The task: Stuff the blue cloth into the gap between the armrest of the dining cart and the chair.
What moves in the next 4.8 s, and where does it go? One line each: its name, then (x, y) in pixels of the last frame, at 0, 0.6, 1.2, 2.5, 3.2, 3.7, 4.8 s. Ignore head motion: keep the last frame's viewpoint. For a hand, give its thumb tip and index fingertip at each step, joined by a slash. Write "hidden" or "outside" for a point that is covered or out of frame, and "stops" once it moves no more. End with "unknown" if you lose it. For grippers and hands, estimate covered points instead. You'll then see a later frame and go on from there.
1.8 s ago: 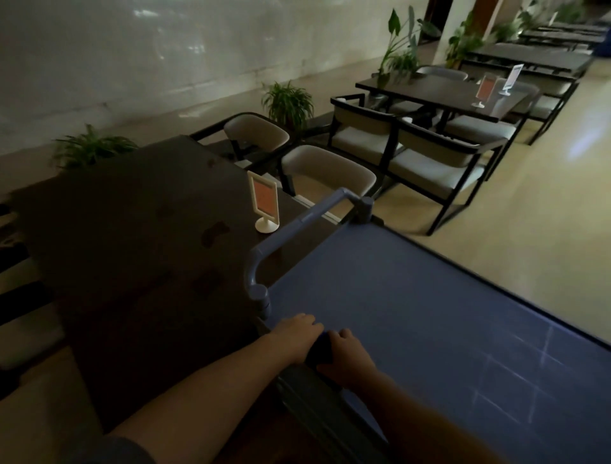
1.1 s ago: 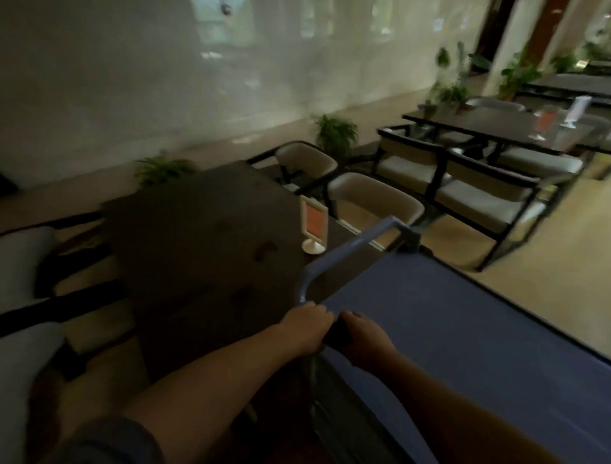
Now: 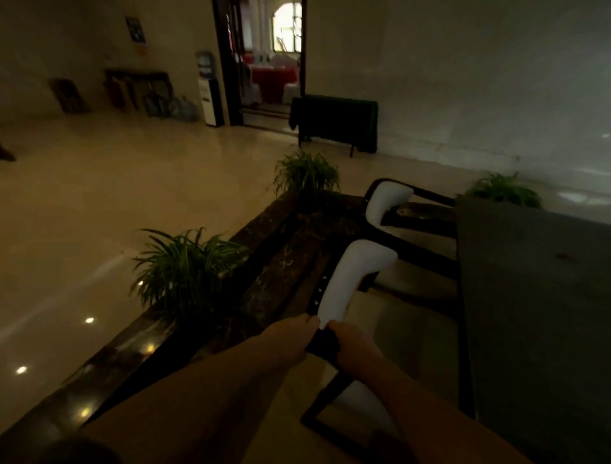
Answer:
blue cloth: (324, 342) (314, 321) (316, 290) (351, 234) (312, 300) (289, 342) (340, 211)
left hand: (300, 342)/(314, 321) (290, 323)/(312, 312) (300, 287)/(314, 283) (344, 231)/(356, 224) (299, 293)/(318, 289) (275, 330)/(287, 330) (327, 210)/(336, 207)
right hand: (329, 342)/(327, 335) (317, 338)/(324, 316) (322, 292)/(326, 286) (354, 237)/(358, 232) (315, 310)/(320, 298) (300, 351)/(301, 338) (347, 214)/(348, 210)

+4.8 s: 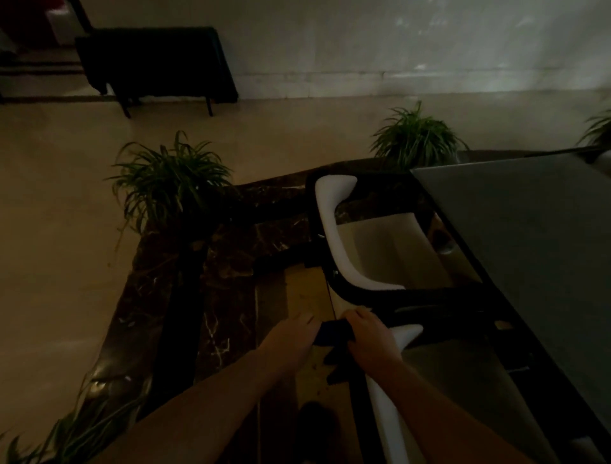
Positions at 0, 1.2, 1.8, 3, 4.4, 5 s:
blue cloth: (333, 333) (319, 228) (309, 181) (309, 191) (344, 301) (301, 249)
left hand: (307, 342)/(318, 322) (300, 236)/(317, 218) (300, 179)/(308, 167) (296, 193)/(307, 178) (330, 295)/(343, 278) (279, 252)/(294, 232)
right hand: (352, 335)/(345, 322) (326, 231)/(328, 226) (314, 178)/(317, 173) (314, 192)/(313, 185) (343, 315)/(347, 293) (316, 250)/(311, 239)

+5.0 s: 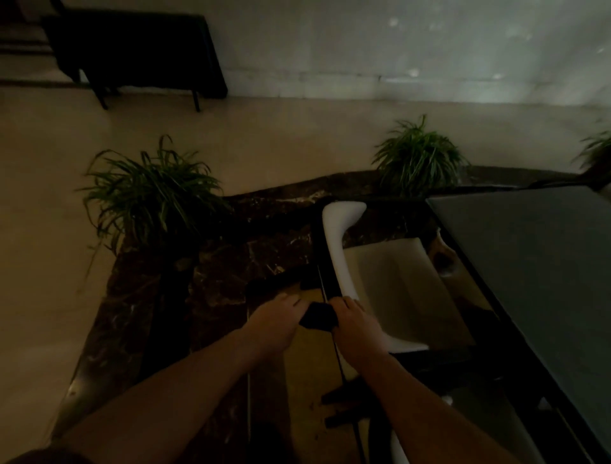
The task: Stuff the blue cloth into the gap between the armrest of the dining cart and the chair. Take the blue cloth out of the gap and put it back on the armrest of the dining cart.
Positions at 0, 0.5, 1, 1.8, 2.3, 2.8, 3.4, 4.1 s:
blue cloth: (319, 317) (356, 418) outside hidden hidden hidden outside outside
left hand: (291, 319)/(310, 294) (329, 434)/(338, 391) outside unknown
right hand: (337, 319)/(331, 304) (378, 423)/(373, 409) outside unknown

